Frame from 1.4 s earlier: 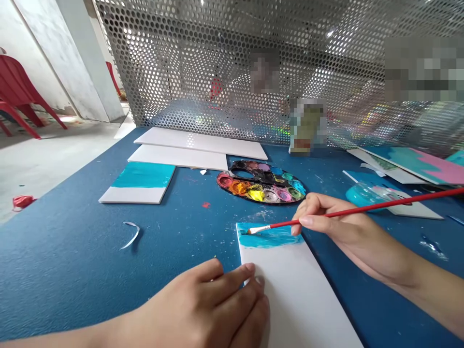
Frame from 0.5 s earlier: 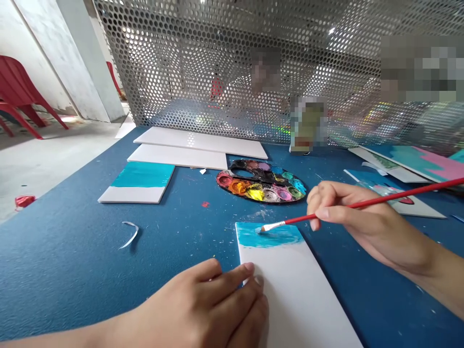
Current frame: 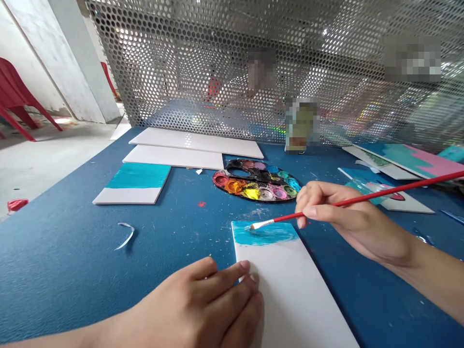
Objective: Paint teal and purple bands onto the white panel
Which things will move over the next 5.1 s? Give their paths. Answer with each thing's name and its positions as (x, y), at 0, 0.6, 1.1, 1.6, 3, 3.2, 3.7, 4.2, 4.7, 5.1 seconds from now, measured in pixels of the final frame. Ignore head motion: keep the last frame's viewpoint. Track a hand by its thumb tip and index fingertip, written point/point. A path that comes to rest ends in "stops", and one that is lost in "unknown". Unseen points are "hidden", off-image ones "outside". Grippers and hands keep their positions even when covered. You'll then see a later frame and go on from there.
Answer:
red-handled paintbrush: (358, 200) (375, 203) (382, 209) (399, 207) (386, 201) (383, 202) (406, 198) (409, 200) (384, 207) (356, 207)
left hand: (266, 327)/(263, 304) (261, 329)/(259, 301) (255, 319)/(260, 299) outside/(277, 293) (258, 325)/(262, 304) unknown
right hand: (299, 208)/(317, 219) (309, 209)/(332, 220) (319, 212)/(338, 227) (342, 201)/(334, 203) (330, 207)/(345, 220) (333, 205)/(345, 218) (345, 201)/(364, 214) (347, 204)/(369, 217) (327, 208)/(340, 218) (302, 207)/(307, 220)

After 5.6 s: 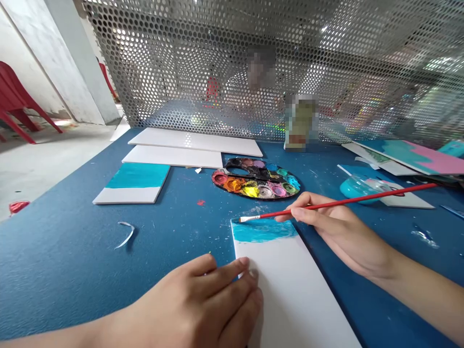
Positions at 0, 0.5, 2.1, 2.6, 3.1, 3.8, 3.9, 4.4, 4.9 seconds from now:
red-handled paintbrush: (334, 204) (333, 204) (358, 149) (355, 153) (351, 157) (348, 150) (355, 150) (388, 183) (346, 213)
left hand: (268, 343)/(269, 301) (264, 327)/(265, 298) unknown
right hand: (289, 207)/(295, 219) (289, 206)/(297, 218) (299, 154)/(304, 163) (296, 157)/(300, 166) (299, 155)/(309, 166) (301, 151)/(311, 160) (310, 153)/(321, 161) (332, 182)/(339, 187) (299, 211)/(303, 229)

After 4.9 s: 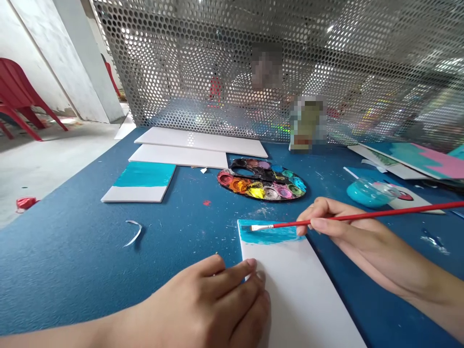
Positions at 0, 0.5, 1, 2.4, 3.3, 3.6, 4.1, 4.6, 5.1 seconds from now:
red-handled paintbrush: (357, 217) (360, 209) (372, 200) (360, 207) (357, 211) (354, 211) (366, 206) (362, 205) (372, 201)
left hand: (260, 327)/(271, 306) (261, 313)/(270, 301) (263, 308)/(271, 300) (263, 310)/(272, 300) (270, 340)/(274, 304) outside/(282, 300) outside/(282, 296) (271, 321)/(268, 301) (269, 318)/(268, 299)
right hand: (308, 213)/(311, 231) (308, 207)/(313, 225) (319, 201)/(323, 214) (316, 208)/(314, 219) (311, 213)/(309, 220) (310, 214)/(309, 221) (317, 209)/(316, 221) (315, 203)/(323, 216) (315, 201)/(329, 219)

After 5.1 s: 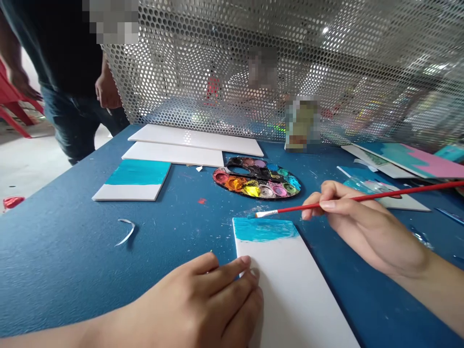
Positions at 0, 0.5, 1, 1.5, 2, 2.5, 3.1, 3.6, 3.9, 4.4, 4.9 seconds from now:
red-handled paintbrush: (362, 198) (348, 202) (367, 197) (364, 196) (373, 195) (391, 198) (405, 196) (401, 196) (370, 208) (391, 200) (408, 200)
left hand: (262, 315)/(262, 296) (263, 316)/(264, 294) (273, 344)/(265, 294) (266, 343)/(262, 294) (266, 334)/(260, 299) (263, 327)/(261, 298) (261, 319)/(261, 296) (265, 327)/(259, 297) (261, 321)/(260, 297) (260, 313)/(260, 294) (266, 316)/(260, 293)
right hand: (308, 199)/(321, 216) (302, 201)/(310, 215) (310, 199)/(325, 210) (312, 201)/(328, 208) (325, 197)/(340, 208) (341, 201)/(358, 212) (355, 199)/(374, 207) (349, 196)/(365, 206) (316, 211)/(329, 219) (341, 202)/(355, 210) (357, 203)/(375, 212)

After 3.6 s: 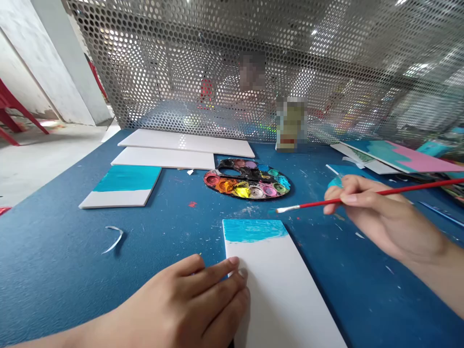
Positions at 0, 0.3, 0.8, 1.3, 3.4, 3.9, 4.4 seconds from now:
red-handled paintbrush: (379, 193) (352, 206) (371, 198) (386, 197) (339, 142) (364, 209) (335, 221)
left hand: (249, 328)/(249, 299) (246, 322)/(249, 298) (247, 314)/(250, 295) (250, 317)/(250, 295) unknown
right hand: (333, 195)/(348, 204) (303, 211)/(316, 218) (326, 201)/(340, 209) (341, 201)/(358, 209) (298, 144)/(306, 153) (318, 205)/(327, 214) (299, 220)/(307, 234)

